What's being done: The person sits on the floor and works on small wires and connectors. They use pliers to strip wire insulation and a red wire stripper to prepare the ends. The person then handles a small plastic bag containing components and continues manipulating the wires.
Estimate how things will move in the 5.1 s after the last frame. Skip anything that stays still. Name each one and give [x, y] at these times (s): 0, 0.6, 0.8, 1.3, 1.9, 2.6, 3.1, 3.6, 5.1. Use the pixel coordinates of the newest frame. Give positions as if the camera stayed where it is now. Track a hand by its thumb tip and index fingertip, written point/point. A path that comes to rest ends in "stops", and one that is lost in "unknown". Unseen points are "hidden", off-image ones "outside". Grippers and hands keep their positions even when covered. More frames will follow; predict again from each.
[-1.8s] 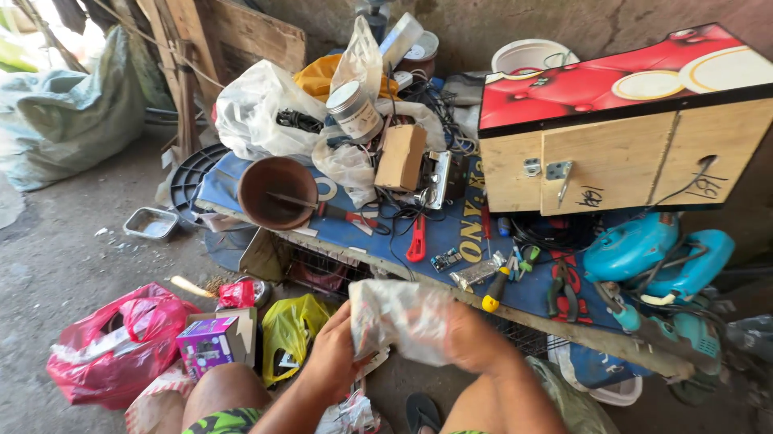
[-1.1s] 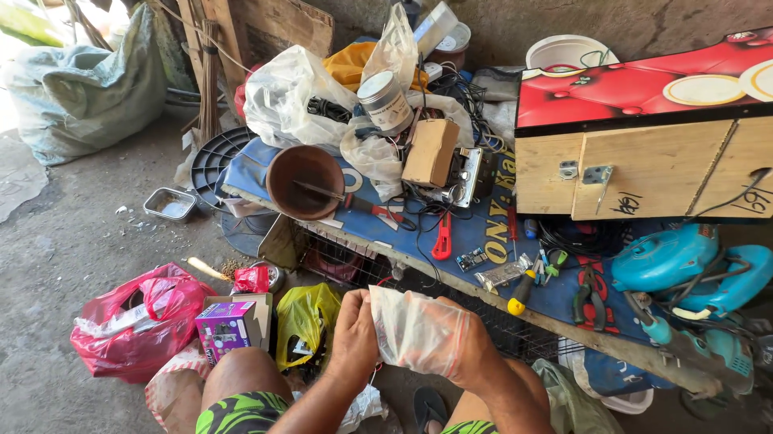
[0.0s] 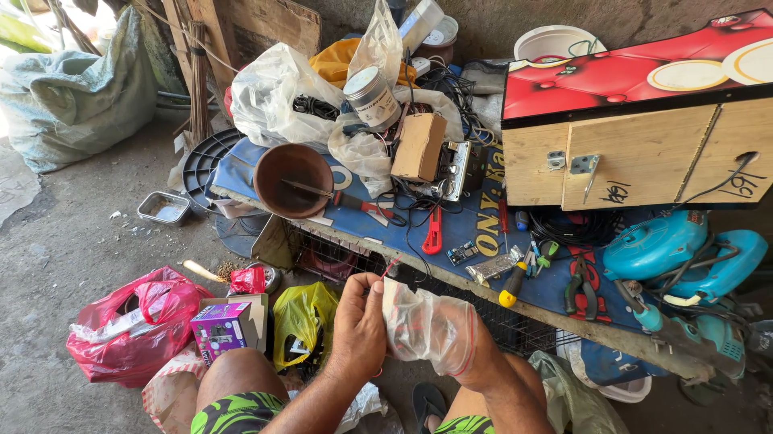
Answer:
small clear zip bag: [428, 327] [431, 316] [433, 314] [436, 318] [438, 320] [440, 317] [436, 308] [448, 299] [534, 238]
thin red wire lead: [386, 270] [382, 254] [382, 254] [385, 251] [393, 252] [399, 254] [382, 244] [389, 265] [423, 286]
left hand: [378, 284]/[385, 287] [372, 272]/[381, 274] [371, 273]/[382, 274] [374, 271]/[383, 273] [382, 271]/[389, 273] [388, 275]/[393, 275] [372, 267]/[380, 268] [382, 276]/[392, 281] [411, 295]/[414, 303]
right hand: [422, 346]/[413, 324] [428, 337]/[420, 310] [428, 333]/[422, 306] [453, 318]/[424, 313] [435, 337]/[423, 317] [427, 331]/[422, 305] [445, 309]/[435, 298] [461, 287]/[458, 281] [558, 299]/[558, 295]

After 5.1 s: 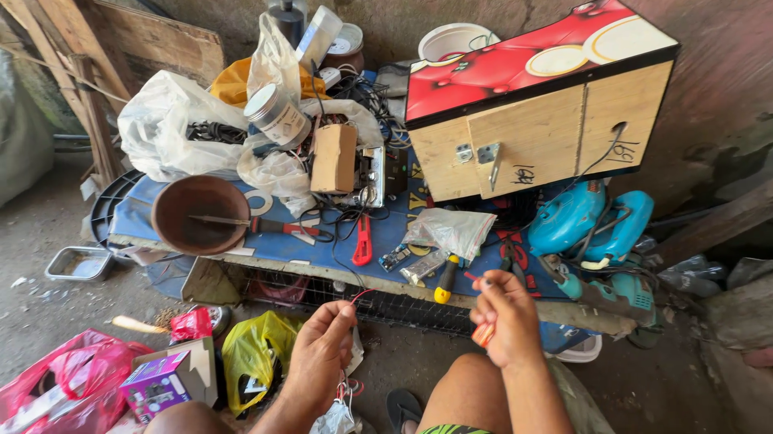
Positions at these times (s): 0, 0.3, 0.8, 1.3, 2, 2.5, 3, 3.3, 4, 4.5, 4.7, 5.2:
thin red wire lead: [358, 297] [362, 301] [359, 306] [368, 315] [374, 319] [374, 318] [375, 320] [375, 326] [373, 332] [375, 332] stops
orange lighter: [483, 334] [418, 366] [401, 364] [391, 375] [408, 365] [408, 364] [406, 368] [404, 369] [400, 375] [398, 379] stops
short red heat-shrink sleeve: [471, 277] [390, 314] [365, 322] [368, 327] [398, 308] [398, 308] [396, 312] [391, 316] [381, 326] [380, 329] [381, 330] hidden
left hand: [346, 309]/[351, 316] [350, 315]/[356, 322] [348, 319]/[356, 325] [353, 326]/[361, 336] [354, 334]/[360, 342] [354, 334]/[360, 342] [356, 337]/[360, 343] [361, 337]/[363, 344] [362, 345]/[363, 351] [364, 342]/[370, 343] [354, 341]/[369, 338] [365, 344]/[375, 343]
right hand: [488, 282]/[488, 279] [411, 314]/[411, 302] [378, 323]/[381, 317] [389, 325]/[390, 320] [413, 307]/[416, 299] [412, 307]/[416, 300] [409, 309]/[413, 300] [404, 313]/[410, 301] [390, 325]/[396, 305] [387, 330]/[392, 310] [392, 328]/[397, 309] [386, 334]/[391, 313]

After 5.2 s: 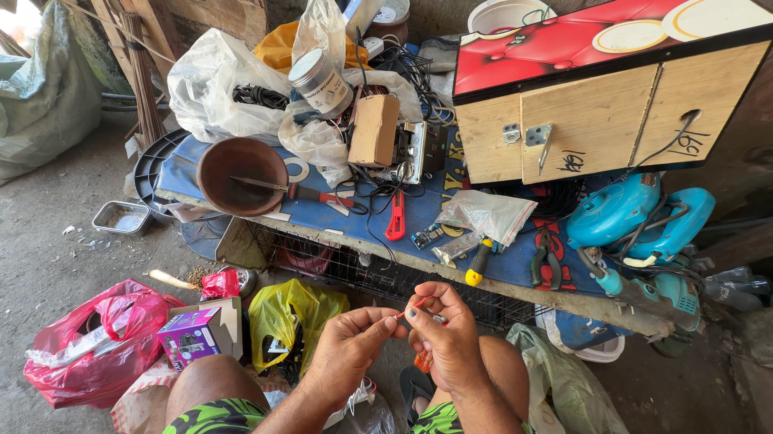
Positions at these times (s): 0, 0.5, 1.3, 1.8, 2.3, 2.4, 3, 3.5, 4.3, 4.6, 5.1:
thin red wire lead: [401, 315] [403, 313] [400, 313] [403, 315] [410, 314] [393, 312] [392, 296] [378, 294] [372, 238] [388, 232] [390, 238]
red utility knife: [396, 216] [396, 216] [396, 216] [396, 216] [396, 216] [396, 216] [396, 216] [396, 216] [401, 213] [400, 214] [419, 250]
orange lighter: [424, 359] [421, 360] [429, 357] [432, 356] [447, 346] [451, 344] [427, 360] [454, 348] hidden hidden hidden
short red heat-shrink sleeve: hidden hidden [407, 308] [408, 310] [430, 301] [435, 299] [400, 310] [387, 299] hidden hidden hidden
left hand: [392, 319]/[401, 319] [394, 318]/[400, 320] [392, 317]/[396, 329] [395, 321]/[397, 327] [390, 332]/[392, 337] [375, 325]/[378, 319] [391, 312]/[393, 312] [375, 308]/[376, 309] [363, 245]/[358, 242] [382, 238]/[378, 232] [381, 241]/[380, 238]
right hand: [413, 312]/[419, 292] [408, 313]/[414, 295] [424, 300]/[414, 300] [419, 308]/[420, 291] [443, 295]/[443, 278] [447, 293]/[449, 280] [407, 310]/[408, 308] [439, 293]/[436, 287] [400, 217]/[417, 205] [402, 223]/[412, 222] [416, 259]/[415, 264]

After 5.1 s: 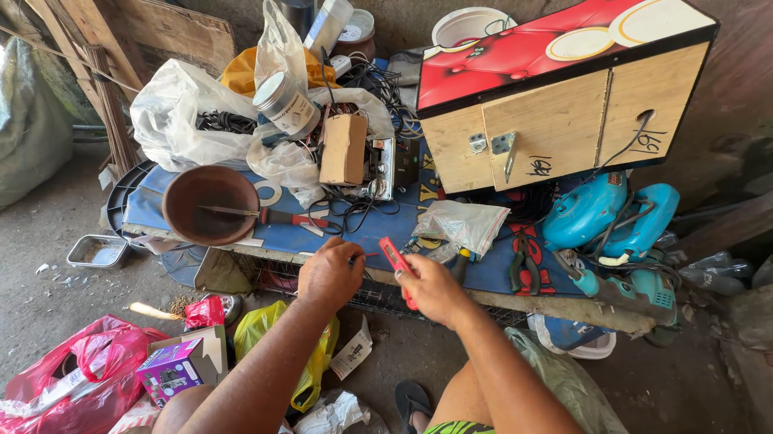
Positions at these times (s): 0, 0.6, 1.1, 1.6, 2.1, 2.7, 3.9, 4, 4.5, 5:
red utility knife: [399, 266] [394, 274] [384, 274] [384, 272] [382, 272] [377, 270] [376, 271] [378, 273] [388, 264] [380, 271]
left hand: [362, 258]/[361, 255] [353, 253]/[354, 246] [356, 260]/[358, 247] [354, 254]/[355, 248] [345, 248]/[349, 243] [359, 254]/[355, 251] stops
right hand: [399, 274]/[398, 278] [393, 281]/[400, 292] [384, 283]/[397, 287] [383, 284]/[396, 284] [383, 283]/[395, 284] [379, 284]/[392, 284] [379, 290]/[392, 287] [381, 290]/[394, 288] [392, 277]/[401, 278] [383, 288]/[395, 288]

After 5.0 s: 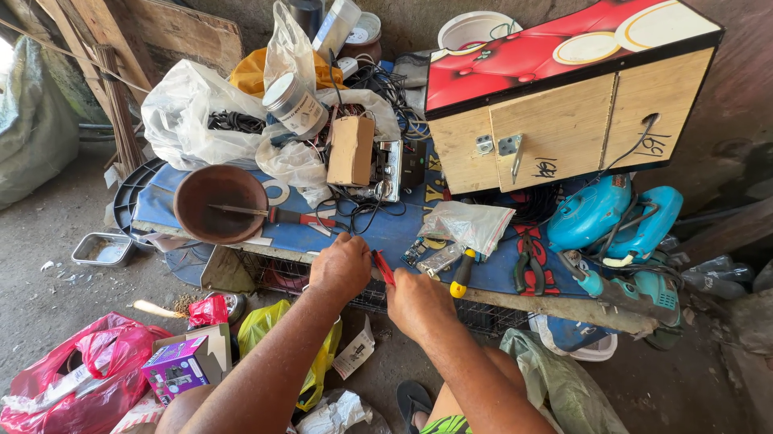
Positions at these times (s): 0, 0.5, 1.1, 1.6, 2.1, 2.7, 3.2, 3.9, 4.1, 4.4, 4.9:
thin red wire lead: hidden hidden [373, 252] [370, 253] [373, 269] [376, 290] [369, 313] stops
red utility knife: [385, 270] [384, 275] [392, 246] [385, 232] [384, 233] [404, 244] stops
left hand: [367, 254]/[361, 254] [366, 255]/[357, 253] [365, 255]/[360, 254] [371, 257]/[364, 257] [373, 265]/[372, 270] [366, 292]/[380, 293] [358, 328]/[365, 317] [351, 329]/[358, 320] [352, 330]/[359, 320] [352, 330]/[359, 322] [359, 333]/[364, 323]
right hand: [388, 287]/[400, 288] [390, 296]/[400, 294] [402, 247]/[410, 247] [378, 254]/[375, 250] [396, 237]/[392, 230] [379, 292]/[379, 288] [396, 308]/[395, 305] [404, 304]/[402, 301] [403, 304]/[400, 302] [403, 305]/[400, 302] [394, 313]/[392, 311]

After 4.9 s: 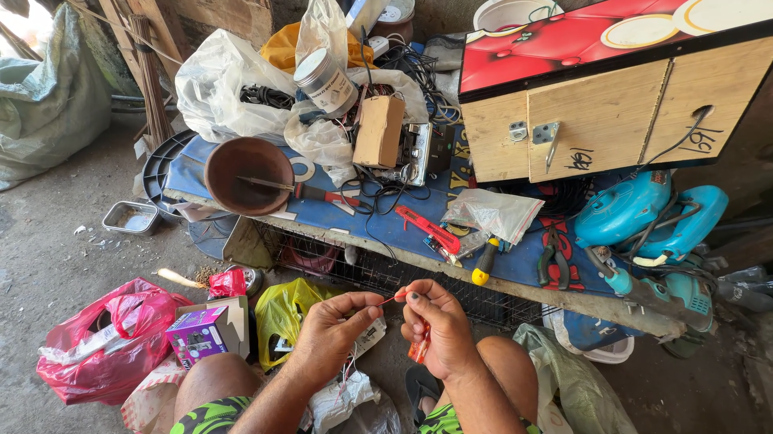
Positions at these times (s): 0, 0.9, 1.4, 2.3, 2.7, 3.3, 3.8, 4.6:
orange lighter: [419, 348] [416, 354] [416, 354] [421, 356] [421, 355] [422, 352] [420, 355] [406, 360]
left hand: [377, 312]/[382, 304] [385, 314]/[392, 305] [374, 307]/[389, 303] [383, 315]/[388, 328] [382, 314]/[387, 324] [373, 312]/[384, 321] [380, 313]/[386, 323] [381, 309]/[391, 316]
right hand: [414, 296]/[412, 294] [406, 305]/[404, 306] [402, 307]/[402, 310] [404, 309]/[406, 311] [404, 311]/[406, 313] [407, 306]/[409, 308] [405, 310]/[405, 311] [400, 312]/[394, 306]

